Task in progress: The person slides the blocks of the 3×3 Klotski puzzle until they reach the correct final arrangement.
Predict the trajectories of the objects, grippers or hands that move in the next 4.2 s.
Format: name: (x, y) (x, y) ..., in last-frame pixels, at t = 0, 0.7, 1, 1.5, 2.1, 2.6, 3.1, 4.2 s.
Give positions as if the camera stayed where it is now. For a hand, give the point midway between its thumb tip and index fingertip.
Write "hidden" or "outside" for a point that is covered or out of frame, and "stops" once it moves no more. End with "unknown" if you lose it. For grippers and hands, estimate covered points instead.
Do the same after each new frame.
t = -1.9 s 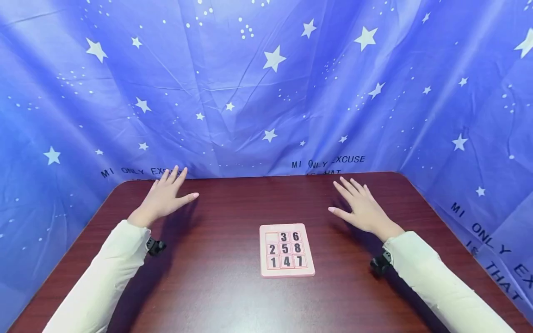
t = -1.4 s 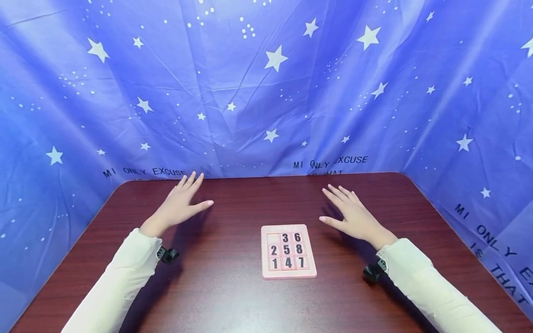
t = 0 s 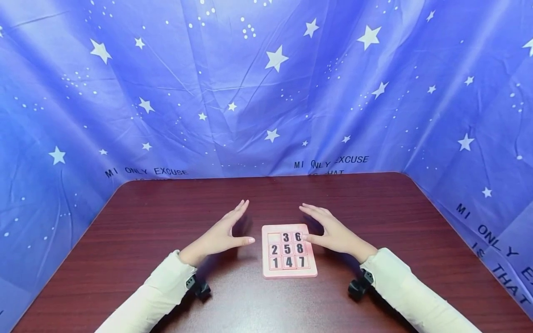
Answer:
pink tile numbered 3: (286, 238) (286, 238) (286, 238) (286, 238) (286, 238) (283, 238) (276, 238) (273, 239)
left hand: (254, 220) (266, 236) (270, 238) (271, 243) stops
right hand: (306, 224) (297, 235) (295, 236) (295, 237) (295, 237) (293, 237) (287, 238) (292, 236)

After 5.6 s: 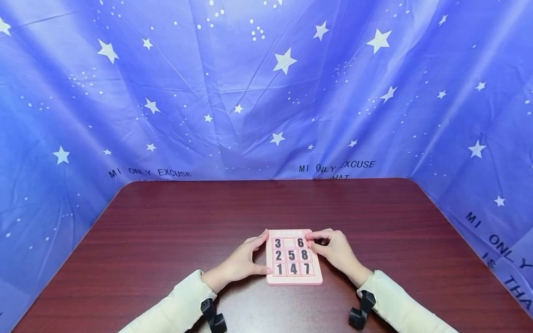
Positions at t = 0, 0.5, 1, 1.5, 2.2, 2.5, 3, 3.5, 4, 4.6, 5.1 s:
pink tile numbered 6: (301, 242) (295, 244) (290, 243) stops
pink tile numbered 8: (305, 255) (305, 255) (305, 255) (305, 255) (305, 255) (304, 254) (303, 246) stops
right hand: (311, 243) (305, 243) (300, 243) (299, 244) (309, 255) (309, 256) (308, 249) (307, 245) (308, 246) (312, 266) (311, 268)

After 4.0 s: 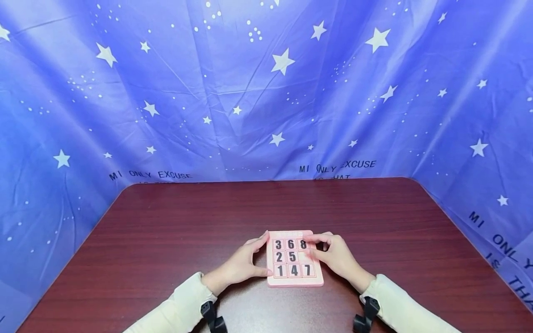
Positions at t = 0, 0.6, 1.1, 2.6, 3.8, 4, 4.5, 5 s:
pink tile numbered 7: (307, 270) (307, 270) (307, 269) hidden (305, 256) stops
pink tile numbered 4: (294, 270) (294, 270) (294, 270) (294, 270) (298, 271) (301, 270) (307, 270) (307, 270)
right hand: (309, 248) (312, 268) (312, 270) (299, 269) (294, 272) (297, 272) (304, 272) (303, 272)

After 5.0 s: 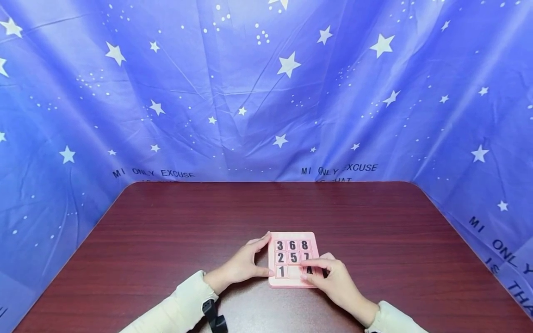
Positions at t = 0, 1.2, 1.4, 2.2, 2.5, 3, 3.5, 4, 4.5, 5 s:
pink tile numbered 1: (281, 272) (282, 271) (282, 271) (289, 272) (295, 271) stops
pink tile numbered 2: (281, 258) (281, 258) (281, 258) (281, 258) (281, 258) (281, 258) (281, 258) (281, 259) (281, 267) (282, 271)
right hand: (304, 272) (279, 274) (278, 274) (287, 274) (293, 274) (295, 270) (291, 262) (291, 263) (293, 271) (294, 272)

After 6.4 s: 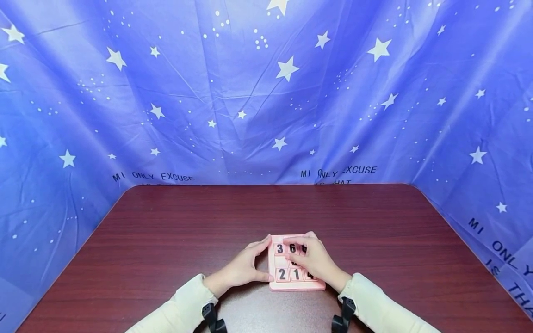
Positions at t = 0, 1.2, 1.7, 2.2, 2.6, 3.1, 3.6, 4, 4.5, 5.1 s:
pink tile numbered 3: (280, 249) (281, 261) stops
pink tile numbered 6: (292, 249) (292, 249) (292, 249) (292, 248) (292, 248) (284, 248) (281, 249) stops
right hand: (289, 250) (294, 257) (299, 248) (301, 247) (300, 248) (292, 249) (288, 249) (289, 249) (308, 245) (313, 248)

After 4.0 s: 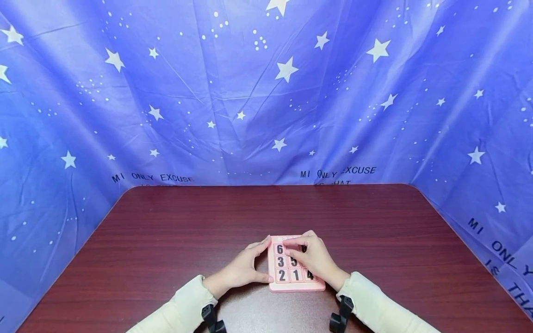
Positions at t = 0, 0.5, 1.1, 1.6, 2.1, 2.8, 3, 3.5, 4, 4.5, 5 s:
pink tile numbered 8: (304, 249) (304, 249) (304, 248) (301, 249) (293, 249) stops
pink tile numbered 7: (307, 261) (307, 261) (307, 261) (307, 261) (307, 261) (307, 261) (307, 261) (307, 261) (306, 257) (305, 252) (304, 249)
right hand: (289, 250) (308, 246) (313, 248) (310, 249) (302, 249) (306, 249) (309, 254) (311, 259) (310, 255) (309, 251) (309, 248)

